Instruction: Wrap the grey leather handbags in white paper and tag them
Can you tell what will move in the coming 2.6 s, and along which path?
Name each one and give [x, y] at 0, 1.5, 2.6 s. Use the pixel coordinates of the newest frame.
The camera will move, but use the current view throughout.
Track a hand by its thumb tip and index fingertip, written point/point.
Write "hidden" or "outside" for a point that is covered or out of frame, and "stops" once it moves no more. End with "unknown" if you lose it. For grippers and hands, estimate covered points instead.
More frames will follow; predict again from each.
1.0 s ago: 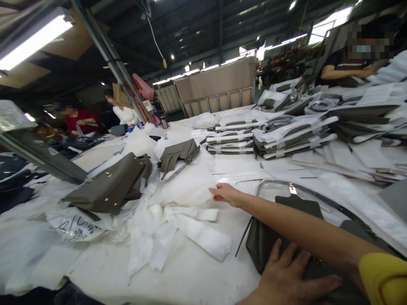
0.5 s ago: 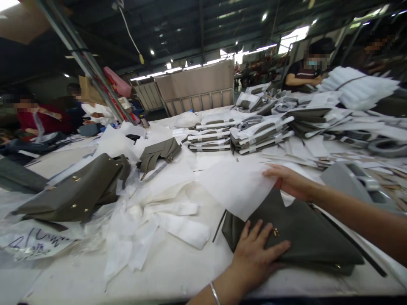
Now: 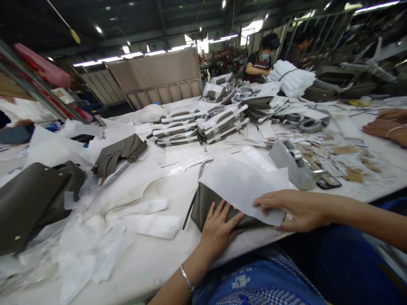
left hand: [239, 229]/[243, 212] [237, 231]/[238, 214] [233, 210]/[230, 195]

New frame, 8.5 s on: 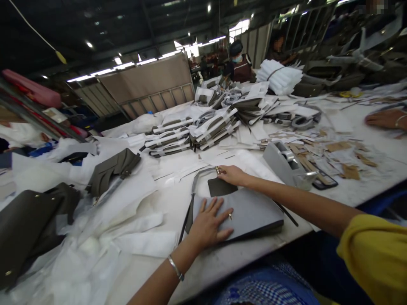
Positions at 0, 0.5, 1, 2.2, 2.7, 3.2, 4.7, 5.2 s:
white rectangular foam pad: hidden hidden hidden hidden hidden [217, 155] [237, 211] [237, 211]
left hand: [232, 232]/[233, 210] [229, 231]/[228, 210] [227, 237]/[234, 227] [225, 239]/[238, 227] [233, 239]/[242, 232] unknown
right hand: [219, 175]/[218, 171] [235, 209]/[225, 210] [238, 215]/[227, 218] [249, 239]/[237, 215] [230, 166]/[228, 164] [227, 160]/[225, 156] [305, 239]/[291, 232] outside

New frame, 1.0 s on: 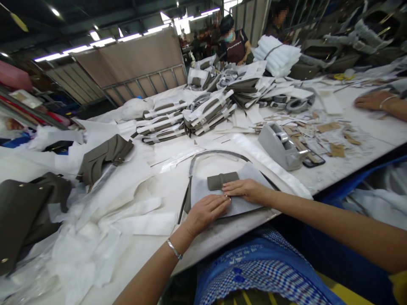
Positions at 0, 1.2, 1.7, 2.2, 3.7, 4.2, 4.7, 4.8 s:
white rectangular foam pad: hidden hidden hidden [213, 137] [234, 188] stops
narrow white foam strip: hidden hidden hidden hidden hidden outside [336, 215] [282, 215]
left hand: [224, 212]/[231, 203] [222, 214]/[234, 203] [229, 214]/[238, 207] unknown
right hand: [234, 193]/[224, 196] [245, 213]/[233, 193] [226, 148]/[224, 147] [224, 142]/[222, 138] [295, 208]/[283, 203] outside [349, 238]/[315, 216] [313, 246]/[290, 227]

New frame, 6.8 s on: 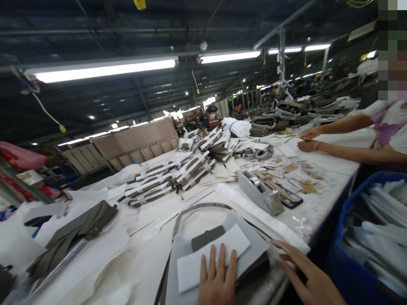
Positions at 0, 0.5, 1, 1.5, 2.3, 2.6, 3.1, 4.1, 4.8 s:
grey leather handbag: [218, 258] [209, 263] [195, 262] [192, 269] [192, 266] [192, 263] [193, 264] [199, 270] [199, 270]
white wrapping paper sheet: [232, 250] [223, 259] [197, 260] [192, 263] [190, 263] [189, 265] [187, 274] [183, 293] [183, 293]
white rectangular foam pad: [213, 257] [206, 260] [191, 257] [184, 259] [184, 257] [186, 257] [189, 255] [197, 264] [197, 264]
narrow white foam strip: hidden hidden [240, 243] [223, 250] [221, 249] [224, 251] [229, 251] hidden hidden
clear plastic band: hidden hidden hidden [253, 251] [251, 260] [251, 283] [255, 288] [214, 219] [211, 220]
left hand: [231, 273]/[234, 253] [223, 278]/[230, 257] [210, 279]/[207, 256] [200, 275]/[199, 252] [201, 274]/[198, 252] [204, 275]/[201, 252] [207, 270]/[213, 251] [228, 287]/[230, 266] [227, 291]/[229, 268]
right hand: [277, 263]/[268, 244] [257, 264]/[249, 245] [237, 252]/[234, 241] [262, 221]/[255, 218] [252, 243]/[251, 243] [234, 262]/[228, 254] [241, 259]/[240, 260] [208, 224]/[213, 217] [205, 225]/[210, 222]

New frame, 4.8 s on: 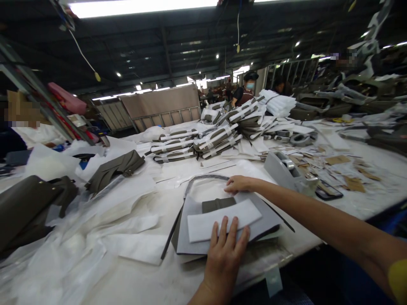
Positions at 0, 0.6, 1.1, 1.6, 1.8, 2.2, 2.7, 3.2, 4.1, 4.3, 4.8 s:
clear plastic band: [230, 188] [244, 191] [257, 229] [262, 233] [258, 225] [256, 225] [258, 225] [256, 229] [254, 223] [254, 225] [264, 254]
left hand: [242, 243]/[248, 229] [241, 242]/[248, 228] [233, 232]/[245, 217] [241, 235]/[251, 219] [241, 234]/[251, 219] [242, 233]/[249, 219] [240, 235]/[250, 219] [237, 235]/[249, 218] [256, 240]/[252, 220] [253, 231]/[253, 220] [251, 231]/[253, 221]
right hand: [223, 190]/[227, 190] [242, 196]/[234, 178] [268, 232]/[254, 231] [270, 244]/[258, 235] [242, 207]/[235, 200] [230, 199]/[234, 201] [275, 250]/[254, 220] [275, 245]/[262, 242] [261, 228]/[250, 219] [261, 228]/[250, 219] [285, 269]/[271, 256]

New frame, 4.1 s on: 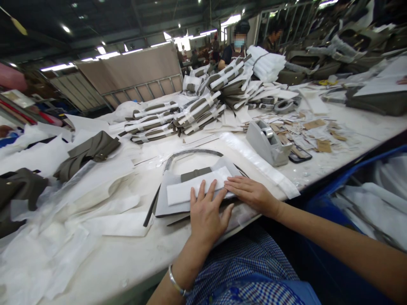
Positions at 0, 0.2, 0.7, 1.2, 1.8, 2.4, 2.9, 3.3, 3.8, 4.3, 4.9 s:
clear plastic band: [229, 191] [229, 193] [237, 215] [236, 212] [238, 213] [237, 216] [236, 215] [242, 216] [228, 192] [224, 185] [225, 185]
left hand: [231, 204]/[228, 188] [228, 197]/[229, 188] [226, 198]/[229, 189] [226, 198]/[229, 188] [226, 199]/[229, 189] [226, 198]/[229, 188] [225, 198]/[228, 188] [226, 197]/[229, 188] [226, 200]/[230, 192] stops
right hand: [236, 194]/[225, 188] [236, 195]/[225, 188] [254, 223]/[242, 216] [246, 218]/[233, 217] [242, 223]/[231, 205] [242, 222]/[232, 219] [236, 213]/[232, 218] [245, 233]/[239, 238] [228, 191]/[225, 192] [219, 183]/[221, 185] [219, 185]/[221, 184]

